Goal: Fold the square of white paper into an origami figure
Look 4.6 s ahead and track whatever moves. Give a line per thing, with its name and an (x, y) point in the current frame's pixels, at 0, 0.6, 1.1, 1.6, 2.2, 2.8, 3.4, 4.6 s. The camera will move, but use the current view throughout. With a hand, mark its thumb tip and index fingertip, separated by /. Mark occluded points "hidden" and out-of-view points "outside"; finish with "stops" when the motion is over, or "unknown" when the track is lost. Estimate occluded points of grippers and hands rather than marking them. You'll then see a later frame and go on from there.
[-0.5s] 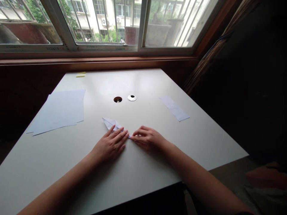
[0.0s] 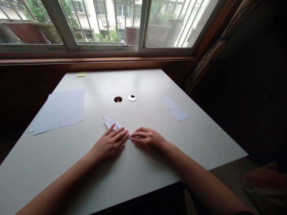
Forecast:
folded white origami paper: (116, 127) (116, 127) (116, 127) (116, 127) (116, 126) (116, 136) stops
left hand: (124, 144)/(131, 135) (124, 144)/(131, 135) (124, 144)/(131, 135) (124, 144)/(131, 135) (123, 141)/(131, 135) (116, 139)/(119, 138) (113, 137)/(114, 137) (114, 136)/(114, 137)
right hand: (136, 142)/(131, 141) (136, 143)/(131, 143) (135, 143)/(133, 144) (136, 141)/(131, 140) (136, 143)/(131, 143) (135, 143)/(132, 144) (134, 144)/(128, 140) (130, 144)/(122, 139)

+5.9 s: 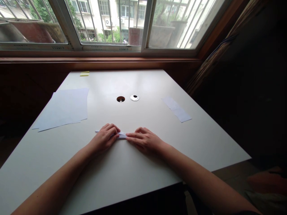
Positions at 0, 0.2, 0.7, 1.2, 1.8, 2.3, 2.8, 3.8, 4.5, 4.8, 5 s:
folded white origami paper: (118, 135) (118, 135) (118, 135) (119, 129) (122, 127) (131, 126) (135, 127) (132, 131) (130, 132) (132, 133) (133, 134)
left hand: (118, 135)/(118, 137) (118, 135)/(118, 137) (118, 135)/(117, 137) (116, 130)/(115, 128) (118, 133)/(121, 132) (123, 142)/(129, 131) (122, 143)/(131, 133) (121, 139)/(130, 135) (122, 136)/(127, 135) (127, 140)/(132, 133) (127, 141)/(132, 134)
right hand: (135, 143)/(127, 138) (135, 143)/(126, 138) (136, 143)/(128, 139) (134, 148)/(126, 141) (133, 155)/(125, 145) (137, 151)/(126, 144) (139, 137)/(133, 136) (138, 137)/(132, 132) (136, 137)/(131, 131) (135, 138)/(131, 132) (137, 133)/(132, 131)

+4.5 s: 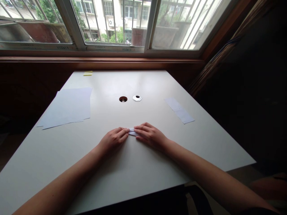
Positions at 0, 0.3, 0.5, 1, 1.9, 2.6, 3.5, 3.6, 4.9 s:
folded white origami paper: (133, 132) (134, 133) (136, 134) (136, 135) (136, 134) (136, 135) stops
left hand: (124, 136)/(130, 135) (129, 140)/(134, 133) (130, 141)/(135, 134) (130, 142)/(134, 133) (130, 141)/(134, 134) (127, 141)/(133, 135) (126, 143)/(133, 136) (127, 143)/(134, 136) (129, 144)/(134, 135)
right hand: (138, 138)/(134, 132) (137, 138)/(133, 132) (139, 134)/(134, 131) (140, 134)/(136, 134) (137, 135)/(137, 133) (140, 133)/(138, 133) (141, 136)/(134, 133) (141, 136)/(135, 133) (146, 140)/(138, 135)

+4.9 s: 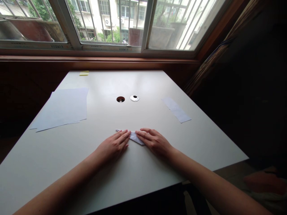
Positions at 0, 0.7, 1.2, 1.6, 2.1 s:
left hand: (127, 145)/(132, 136) (127, 145)/(133, 136) (128, 147)/(135, 138) (123, 146)/(130, 143) (124, 149)/(134, 145)

